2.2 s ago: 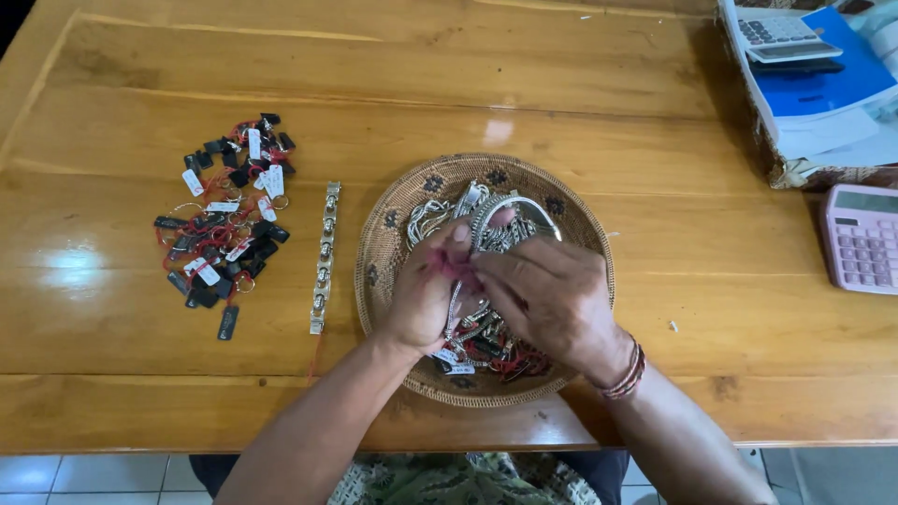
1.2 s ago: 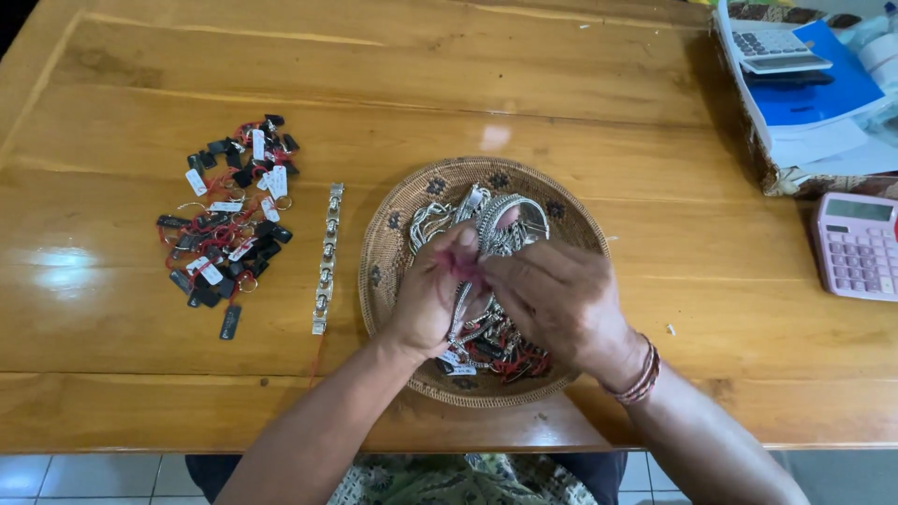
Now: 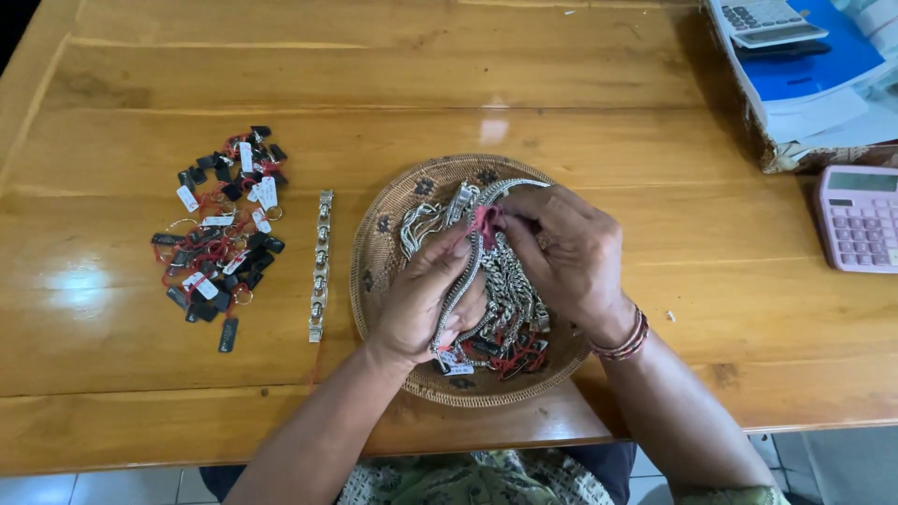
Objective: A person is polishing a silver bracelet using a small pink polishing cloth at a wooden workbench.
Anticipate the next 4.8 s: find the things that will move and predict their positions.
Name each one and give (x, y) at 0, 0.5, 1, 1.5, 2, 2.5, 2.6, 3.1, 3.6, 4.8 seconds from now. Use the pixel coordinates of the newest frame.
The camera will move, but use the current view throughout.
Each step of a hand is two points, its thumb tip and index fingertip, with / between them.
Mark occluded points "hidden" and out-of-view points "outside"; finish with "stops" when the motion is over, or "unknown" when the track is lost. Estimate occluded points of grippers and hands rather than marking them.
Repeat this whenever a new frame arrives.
wide woven silver bracelet: (476, 250) (460, 264) (472, 258) (467, 263) (464, 269) (462, 273) (463, 268) (465, 275) (469, 277) (471, 285)
small pink polishing cloth: (484, 222) (468, 227) (485, 240) (462, 247) (453, 268) (464, 249) (461, 252) (462, 261) (470, 252) (480, 264)
left hand: (457, 254)/(485, 223) (452, 236)/(487, 244) (462, 246)/(502, 236) (456, 248)/(492, 239) (456, 254)/(490, 238) (452, 243)/(486, 249) (455, 244)/(491, 245) (460, 251)/(498, 226) (463, 254)/(498, 256) (475, 258)/(510, 258)
right hand: (504, 213)/(495, 207) (501, 230)/(489, 223) (491, 235)/(484, 225) (492, 250)/(484, 238) (485, 270)/(472, 262) (494, 248)/(481, 238) (487, 249)/(474, 241) (489, 264)/(482, 258) (502, 257)/(485, 248) (512, 255)/(494, 250)

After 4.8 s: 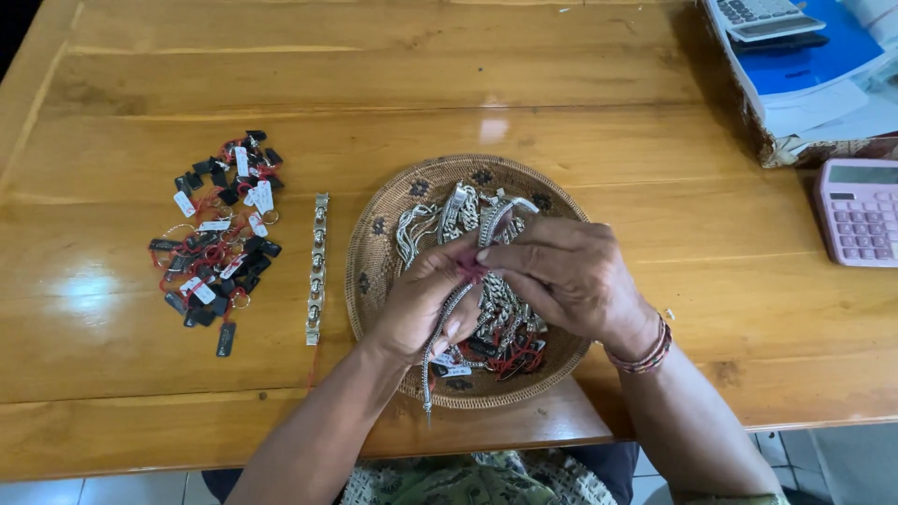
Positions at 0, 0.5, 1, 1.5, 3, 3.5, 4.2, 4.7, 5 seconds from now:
wide woven silver bracelet: (463, 286) (463, 284) (464, 295) (465, 296) (500, 290) (458, 282) (455, 285) (462, 288) (467, 286)
small pink polishing cloth: (470, 265) (468, 257) (474, 259) (480, 225) (527, 226) (458, 288) (450, 289) (480, 228) (486, 223)
left hand: (467, 259)/(503, 259) (461, 256)/(498, 258) (471, 270)/(510, 249) (472, 273)/(511, 241) (494, 287)/(523, 305) (458, 250)/(489, 236) (455, 258)/(484, 237) (464, 259)/(497, 246) (469, 260)/(503, 246)
right hand: (502, 256)/(484, 251) (499, 253)/(479, 245) (506, 254)/(485, 244) (505, 224)/(485, 217) (538, 217)/(545, 209) (479, 276)/(471, 273) (471, 280)/(461, 273) (498, 228)/(488, 215) (508, 218)/(492, 210)

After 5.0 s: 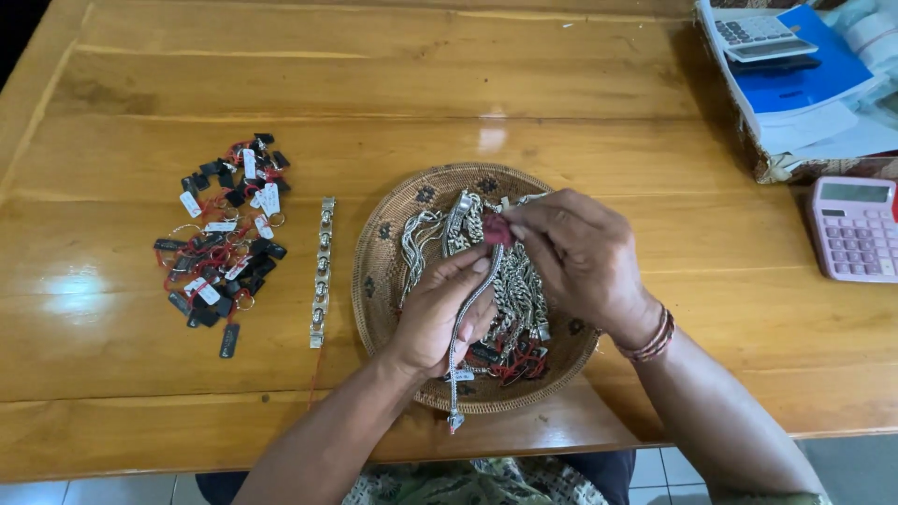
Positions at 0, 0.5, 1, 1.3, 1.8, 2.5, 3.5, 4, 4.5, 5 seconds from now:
wide woven silver bracelet: (474, 292) (481, 296) (478, 294) (469, 298) (484, 292) (485, 288) (472, 306) (471, 304) (481, 288) (509, 300)
small pink polishing cloth: (497, 230) (490, 264) (497, 241) (474, 278) (457, 324) (454, 327) (435, 417) (447, 368) (578, 238) (503, 291)
left hand: (477, 266)/(511, 253) (484, 274)/(514, 260) (482, 269)/(512, 259) (475, 270)/(501, 247) (480, 265)/(499, 259) (487, 265)/(507, 255) (493, 268)/(504, 268) (488, 263)/(507, 262) (476, 260)/(504, 265) (504, 332)/(536, 264)
right hand: (518, 226)/(503, 218) (518, 260)/(505, 252) (519, 238)/(506, 227) (501, 280)/(486, 269) (484, 317)/(464, 298) (472, 324)/(461, 314) (435, 421)/(438, 407) (466, 354)/(446, 351) (594, 243)/(594, 230) (522, 302)/(517, 290)

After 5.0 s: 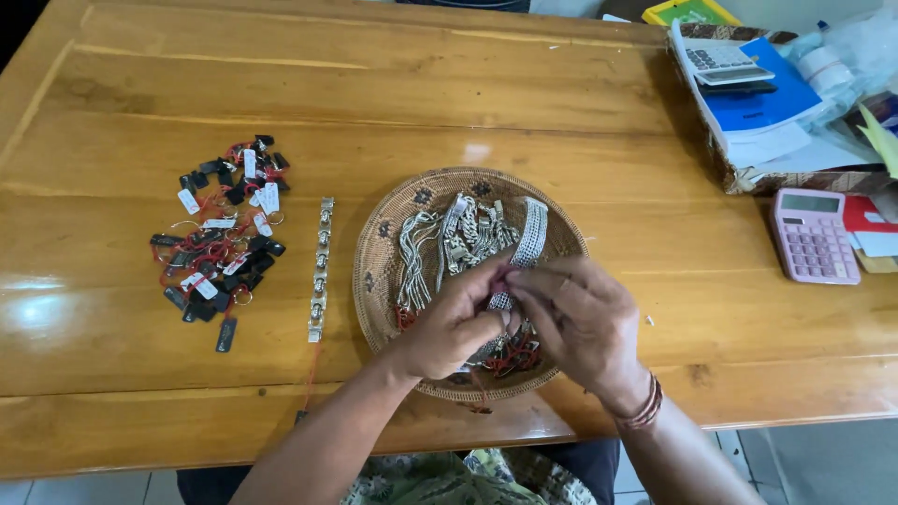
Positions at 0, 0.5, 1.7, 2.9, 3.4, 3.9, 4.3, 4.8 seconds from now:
small pink polishing cloth: (501, 281) (507, 257) (518, 245) (504, 256) (497, 285) (506, 255) (507, 256) (532, 245)
left hand: (500, 322)/(530, 258) (502, 329)/(530, 258) (510, 350)/(536, 244) (500, 316)/(532, 258) (508, 298)/(546, 265) (505, 308)/(534, 247) (506, 313)/(534, 247) (519, 313)/(534, 249)
right hand: (519, 291)/(514, 279) (526, 269)/(515, 253) (543, 258)/(524, 241) (526, 273)/(514, 255) (518, 282)/(504, 277) (524, 261)/(519, 253) (524, 252)/(517, 247) (542, 250)/(544, 237)

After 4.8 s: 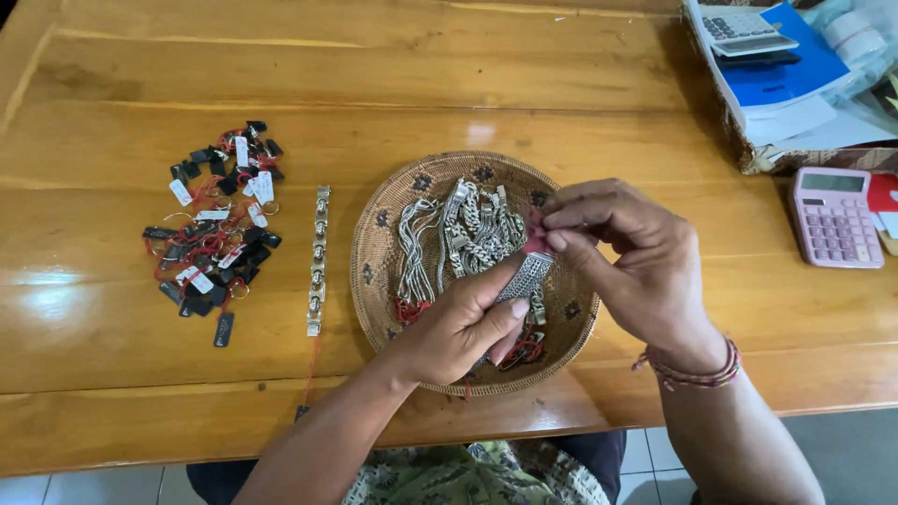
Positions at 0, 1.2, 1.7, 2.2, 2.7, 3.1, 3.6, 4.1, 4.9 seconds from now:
wide woven silver bracelet: (521, 283) (526, 286) (513, 285) (521, 265) (501, 268) (484, 272) (503, 268) (495, 260) (503, 266)
small pink polishing cloth: (537, 236) (522, 230) (526, 241) (524, 212) (522, 233) (493, 251) (517, 229) (511, 233) (527, 228)
left hand: (523, 307)/(540, 239) (525, 311)/(558, 263) (513, 304)/(546, 250) (525, 280)/(561, 233) (499, 284)/(533, 241) (491, 289)/(521, 230) (498, 307)/(518, 223) (497, 277)/(516, 195) (493, 299)/(517, 220)
right hand: (547, 241)/(550, 227) (534, 230)/(517, 241) (539, 243)/(518, 243) (528, 219)/(518, 215) (521, 241)/(505, 225) (498, 252)/(507, 170) (520, 221)/(511, 261) (516, 237)/(509, 239) (531, 211)/(518, 238)

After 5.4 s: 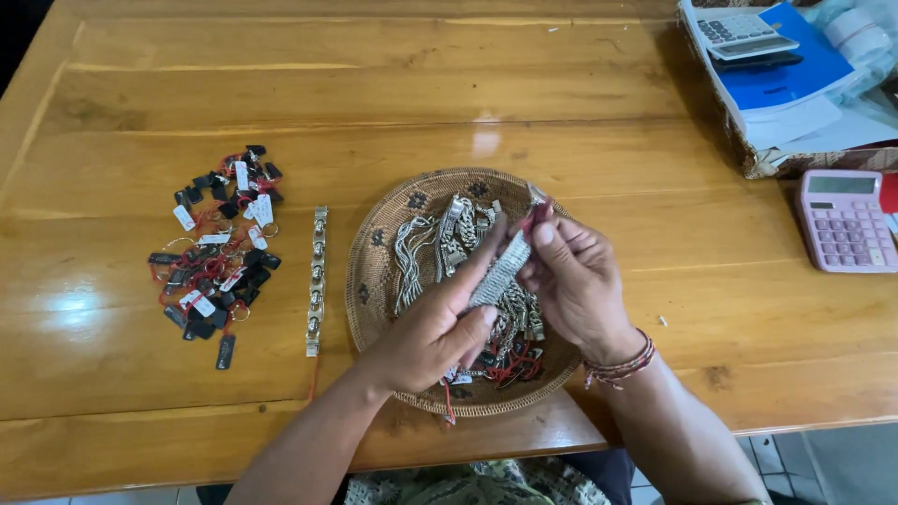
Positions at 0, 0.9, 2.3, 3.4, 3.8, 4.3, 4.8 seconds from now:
small pink polishing cloth: (533, 220) (507, 246) (500, 265) (511, 252) (509, 267) stops
left hand: (490, 315)/(505, 231) (487, 315)/(504, 226) (488, 319)/(495, 223) (498, 321)/(513, 230) (494, 323)/(507, 226) (485, 313)/(493, 227) (497, 338)/(522, 237)
right hand: (541, 224)/(527, 239) (509, 244)/(507, 249) (493, 248)/(487, 262) (505, 250)/(494, 260) (497, 264)/(491, 275) (496, 261)/(496, 284) (507, 247)/(496, 272)

